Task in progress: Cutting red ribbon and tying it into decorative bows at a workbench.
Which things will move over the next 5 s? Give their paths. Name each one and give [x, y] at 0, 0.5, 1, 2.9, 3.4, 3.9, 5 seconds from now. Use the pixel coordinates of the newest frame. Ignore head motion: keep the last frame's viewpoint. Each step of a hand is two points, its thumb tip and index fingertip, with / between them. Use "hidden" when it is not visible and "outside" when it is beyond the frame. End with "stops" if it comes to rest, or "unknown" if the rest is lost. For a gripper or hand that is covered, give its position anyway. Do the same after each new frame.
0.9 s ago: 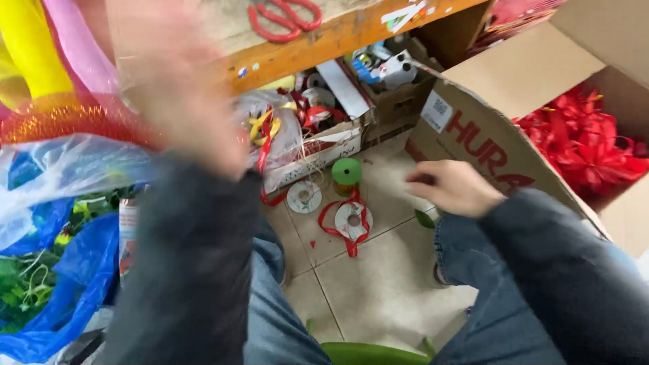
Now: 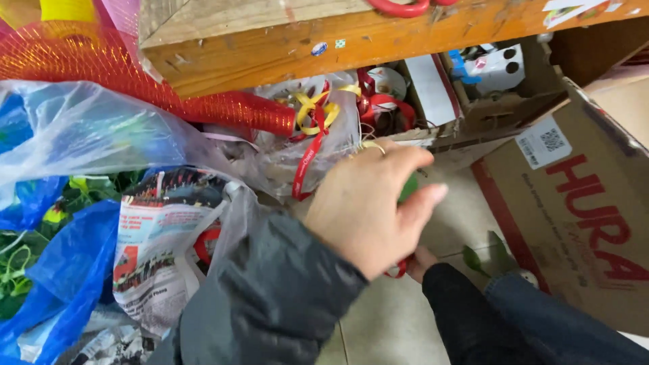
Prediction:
long red printed ribbon: [398, 270] [433, 246] [522, 253] hidden [575, 200] [585, 189] [519, 213]
white ribbon spool: [408, 248] [405, 238] outside hidden hidden hidden hidden
left hand: [443, 188]/[428, 159] [419, 173]/[408, 148] [511, 206]/[492, 175] unknown
right hand: [396, 239]/[391, 248] [428, 246]/[431, 247] [583, 153]/[557, 161] [608, 277]/[565, 173] [617, 199]/[593, 178] [648, 204]/[618, 205] [586, 224]/[562, 212]

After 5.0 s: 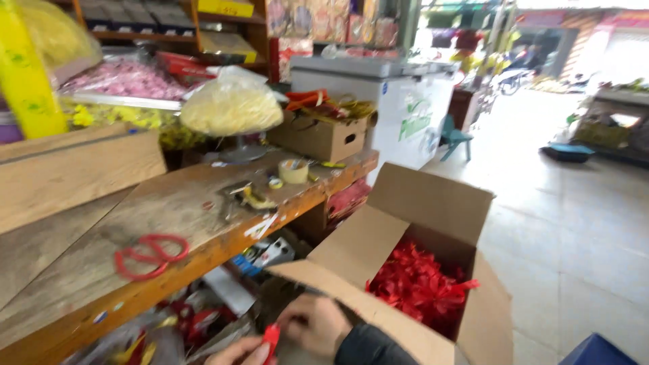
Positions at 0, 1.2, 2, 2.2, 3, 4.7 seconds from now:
long red printed ribbon: [271, 340] [290, 349] [258, 343] [260, 342] [250, 335] [261, 342]
left hand: [270, 342]/[275, 341] outside/[287, 355] [262, 345]/[260, 343] [264, 343]/[262, 341] [250, 340]/[255, 335] [262, 352]/[267, 346]
right hand: [294, 325]/[281, 326] [282, 312]/[277, 307] [353, 278]/[350, 261] [376, 292]/[373, 283] [398, 268]/[393, 269] [291, 339]/[285, 333]

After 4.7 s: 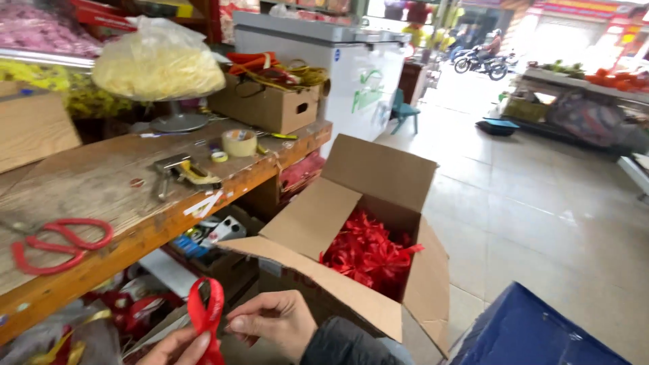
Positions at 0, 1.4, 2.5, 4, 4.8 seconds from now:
long red printed ribbon: [206, 326] [217, 337] [220, 332] [226, 333] [310, 253]
left hand: [208, 336]/[213, 330] [215, 339]/[214, 334] [217, 333]/[218, 329] [223, 339]/[210, 323] [241, 364]/[243, 348]
right hand: [237, 320]/[231, 315] [224, 347]/[221, 338] [231, 330]/[231, 323] [215, 337]/[208, 330] [306, 240]/[303, 241]

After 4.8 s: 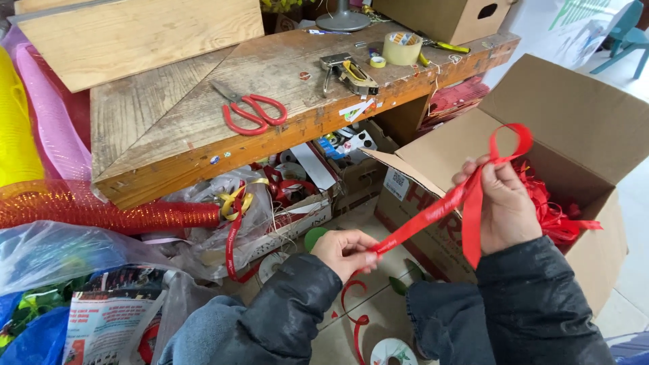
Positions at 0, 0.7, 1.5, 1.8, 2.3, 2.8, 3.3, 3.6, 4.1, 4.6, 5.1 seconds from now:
long red printed ribbon: [477, 180] [391, 223] [381, 226] [382, 224] [379, 227] [392, 222] [406, 243] [403, 232] [416, 217] [391, 222] [391, 219]
left hand: [375, 255]/[378, 243] [366, 237]/[365, 217] [371, 234]/[366, 206] [375, 234]/[369, 206] [373, 235]/[369, 205] [365, 234]/[360, 203] [353, 267]/[362, 258] [309, 225]/[313, 207] [326, 219]/[335, 206] [370, 238]/[365, 214] [375, 238]/[364, 211]
right hand: [477, 164]/[473, 164] [384, 221]/[380, 221] [378, 212]/[375, 224] [382, 214]/[378, 225] [369, 222]/[370, 228] [382, 220]/[386, 229] [417, 256]/[413, 250] [425, 244]/[422, 236] [409, 221]/[412, 228] [384, 217]/[381, 219] [388, 215]/[384, 215]

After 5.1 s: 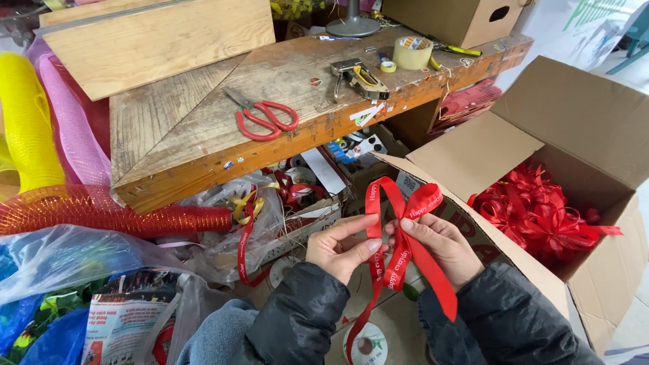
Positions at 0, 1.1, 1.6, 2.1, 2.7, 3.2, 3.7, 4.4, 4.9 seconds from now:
long red printed ribbon: [403, 225] [398, 227] [398, 227] [393, 229] [433, 203] [479, 198] [471, 211] [416, 221] [404, 226]
left hand: [386, 245]/[375, 217] [379, 242]/[372, 215] [380, 243]/[373, 213] [376, 246]/[379, 219] [382, 260]/[365, 204] [389, 252]/[398, 235] [382, 231]/[386, 218] [367, 235]/[363, 210] [376, 241]/[373, 217]
right hand: [400, 222]/[395, 221] [395, 222]/[391, 223] [400, 224]/[393, 223] [385, 236]/[378, 227] [430, 200]/[428, 199] [478, 192]/[469, 199] [472, 208]/[457, 212] [417, 220]/[405, 224] [405, 225]/[391, 227]

